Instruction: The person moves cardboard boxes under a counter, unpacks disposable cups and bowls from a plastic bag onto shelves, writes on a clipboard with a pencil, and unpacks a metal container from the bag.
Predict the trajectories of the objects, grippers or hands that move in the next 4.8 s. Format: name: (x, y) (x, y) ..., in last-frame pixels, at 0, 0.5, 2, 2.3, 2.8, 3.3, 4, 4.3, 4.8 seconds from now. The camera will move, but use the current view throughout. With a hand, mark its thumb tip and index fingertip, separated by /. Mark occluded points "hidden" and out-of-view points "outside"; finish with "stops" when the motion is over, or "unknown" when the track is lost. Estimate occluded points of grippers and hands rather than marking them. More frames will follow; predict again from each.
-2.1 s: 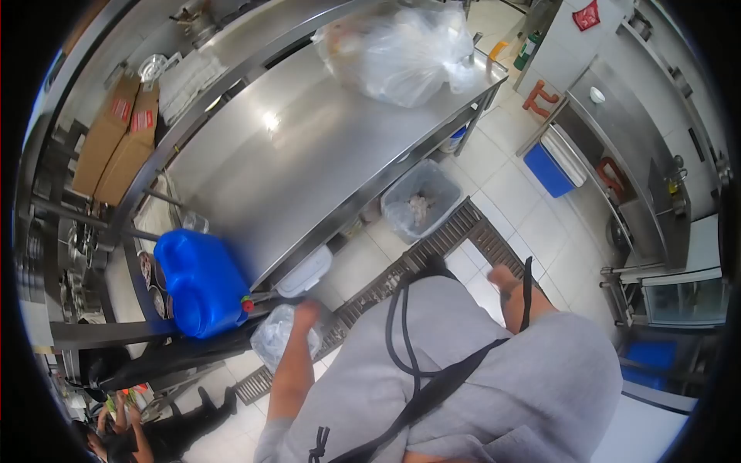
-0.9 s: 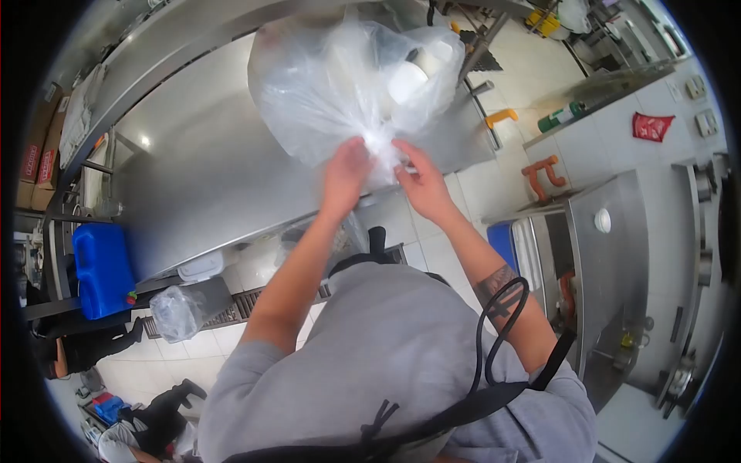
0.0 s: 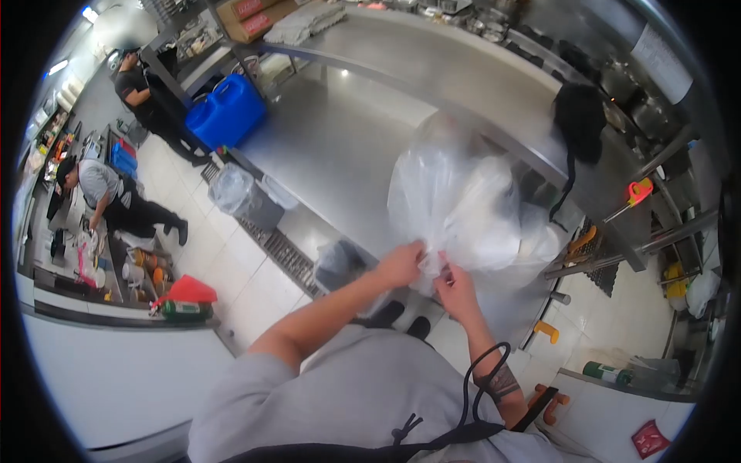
large clear plastic bag: (465, 203) (478, 191) stops
stack of two cardboard boxes: (255, 14) hidden (242, 19) (244, 20) (243, 24) (238, 25) (208, 164) (229, 217) (266, 187)
left hand: (417, 264)/(417, 257) (324, 288)/(328, 282) (203, 17)/(219, 20) (201, 16)/(226, 16) (202, 20)/(223, 26) (199, 20)/(223, 24) (177, 181)/(196, 181) (200, 224)/(212, 226) (239, 186)/(248, 192)
right hand: (438, 278)/(440, 257) (337, 275)/(354, 273) (221, 23)/(242, 15) (234, 12)/(255, 14) (232, 7)/(251, 19) (233, 5)/(245, 11) (190, 183)/(206, 175) (226, 224)/(237, 223) (276, 194)/(275, 193)

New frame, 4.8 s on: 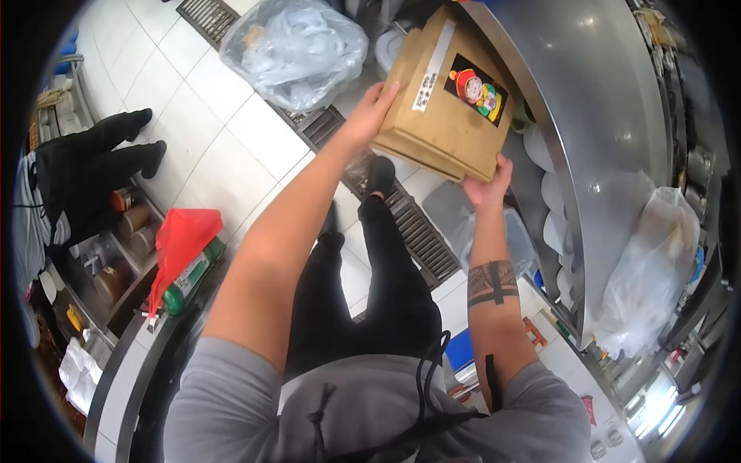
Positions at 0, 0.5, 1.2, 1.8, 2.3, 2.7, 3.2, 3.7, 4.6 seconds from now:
large clear plastic bag: (648, 272) (648, 272) (648, 272) (648, 272) (648, 272) (648, 272) (648, 272) (648, 272) (634, 280)
stack of two cardboard boxes: (446, 98) (445, 57) (449, 43) (443, 33) (443, 42) (443, 42) (443, 42) (443, 42) hidden
left hand: (392, 83)/(387, 87) (400, 4)/(402, 20) (409, 59)/(409, 75) (316, 235)/(308, 244) (347, 218)/(338, 216) (280, 277)/(268, 267) (356, 298)/(342, 281) (476, 352)/(474, 338) (614, 343)/(620, 330)
right hand: (499, 154)/(480, 136) (482, 69)/(480, 76) (497, 37)/(521, 32) (475, 19)/(488, 12) (427, 190)/(425, 171) (407, 357)/(405, 341) unknown

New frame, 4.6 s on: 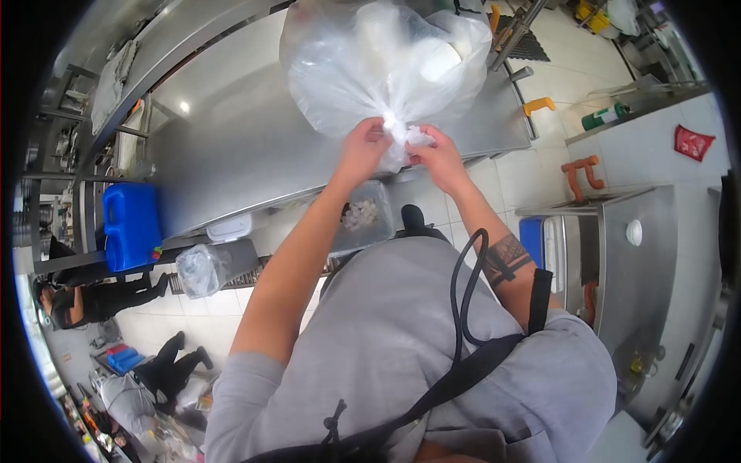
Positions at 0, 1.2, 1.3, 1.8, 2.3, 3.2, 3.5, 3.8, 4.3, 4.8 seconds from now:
large clear plastic bag: (384, 67) (386, 76) (385, 75) (393, 63) (388, 90) (401, 100) (408, 95) (410, 88) (417, 97) (417, 97)
left hand: (390, 138)/(383, 122) (364, 136)/(367, 140) (370, 142)/(373, 147) (373, 109)/(365, 119) (272, 93)/(258, 83) (316, 37)/(286, 32) (305, 32)/(257, 21) outside (391, 33)/(358, 21) (413, 60)/(375, 56)
right hand: (411, 144)/(409, 133) (404, 129)/(402, 122) (405, 131)/(402, 126) (428, 125)/(423, 111) (474, 130)/(468, 123) (509, 112)/(512, 87) (529, 86)/(546, 67) (481, 102)/(478, 89) (474, 94)/(473, 81) (472, 72)/(473, 78)

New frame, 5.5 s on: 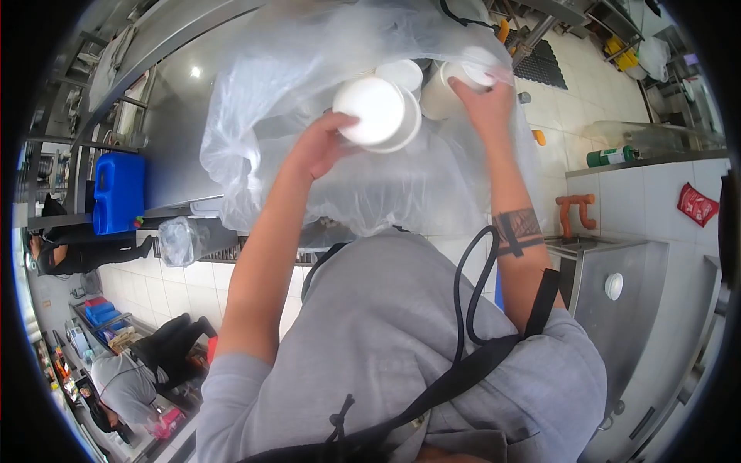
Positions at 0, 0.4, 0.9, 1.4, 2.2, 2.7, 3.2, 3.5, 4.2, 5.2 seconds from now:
short stack of white paper bowls: (377, 113) (404, 163) (410, 159) (309, 225) (163, 321) (143, 283) (121, 231) (89, 203) (83, 189) (74, 116)
tall stack of white paper cups: (459, 81) (465, 122) (468, 133) (399, 111) (53, 225) (63, 164) (63, 104) (76, 79) (72, 88) (68, 82)
metal ticket spike with round base: hidden hidden hidden hidden hidden hidden (73, 127) (73, 127) (73, 127) (143, 30)
left hand: (355, 114)/(363, 107) (387, 163)/(396, 141) (394, 158)/(402, 135) (264, 235)/(304, 178) (159, 337)/(160, 315) (135, 297)/(140, 280) (111, 243)/(118, 225) (81, 218)/(89, 195) (73, 203)/(82, 182) (54, 127)/(66, 123)
right hand: (453, 84)/(490, 65) (474, 165)/(507, 129) (459, 194)/(478, 166) (387, 195)/(397, 145) (83, 224)/(87, 198) (66, 163)/(79, 143) unknown

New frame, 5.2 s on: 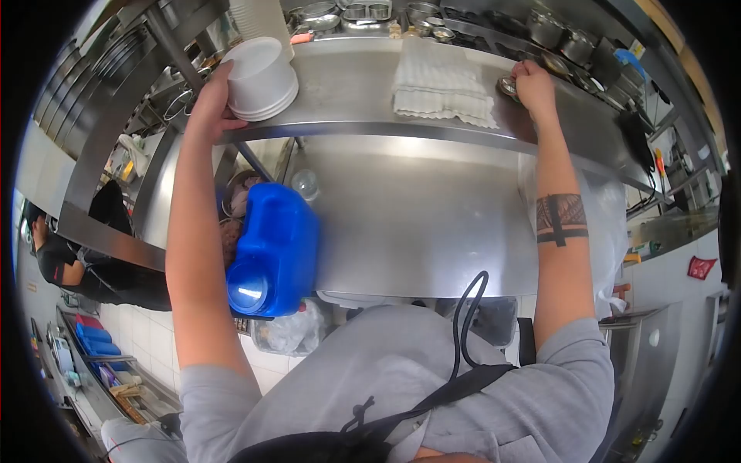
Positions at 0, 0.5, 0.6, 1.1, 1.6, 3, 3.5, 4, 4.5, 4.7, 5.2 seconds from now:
folded white towel: (442, 87) (429, 79) (429, 82) (499, 132) (677, 174) hidden hidden (623, 149) (623, 149) (623, 149) hidden
black cloth cap with strings: (634, 139) (634, 139) (634, 139) (634, 139) (634, 139) (631, 365) (620, 368) (653, 320) (670, 259) (663, 260) (657, 206)
left hand: (233, 56)/(234, 79) (276, 92)/(265, 50) (267, 94)/(257, 51) (387, 115)/(401, 73) (486, 275)/(501, 254) (602, 393)/(628, 372) (609, 367)/(609, 361) (652, 320)/(651, 315) (667, 264)/(667, 261) (657, 254)/(657, 253) (656, 207)/(655, 202)
right hand: (517, 64)/(517, 66) (412, 93)/(431, 60) (412, 91)/(428, 65) (543, 144)/(539, 119) (672, 185)/(679, 177) (648, 349)/(644, 341) (631, 379)/(627, 376) (640, 363)/(636, 364) (663, 280)/(660, 281) (667, 264)/(664, 266) (662, 212)/(658, 208)

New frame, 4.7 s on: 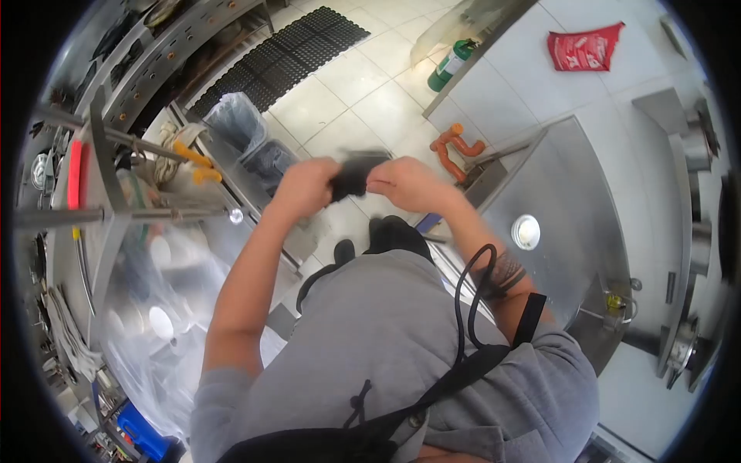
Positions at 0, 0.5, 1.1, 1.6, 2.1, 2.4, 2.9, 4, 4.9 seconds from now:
black cloth cap with strings: (357, 174) (320, 32) (233, 25) (179, 80) (159, 134) (155, 171) hidden hidden hidden
left hand: (323, 181)/(331, 172) (306, 51)/(302, 45) (249, 45)/(247, 31) (213, 98)/(211, 104) (200, 66)/(204, 74) (196, 64)/(200, 72) (220, 53)/(227, 60) (336, 113)/(334, 126) (394, 266)/(392, 269)
right hand: (370, 183)/(371, 184) (340, 36)/(329, 37) (235, 27)/(232, 29) (178, 79)/(179, 85) (161, 132)/(162, 138) (156, 171)/(155, 179) (179, 189)/(178, 199) (280, 118)/(283, 123) (333, 354)/(340, 362)

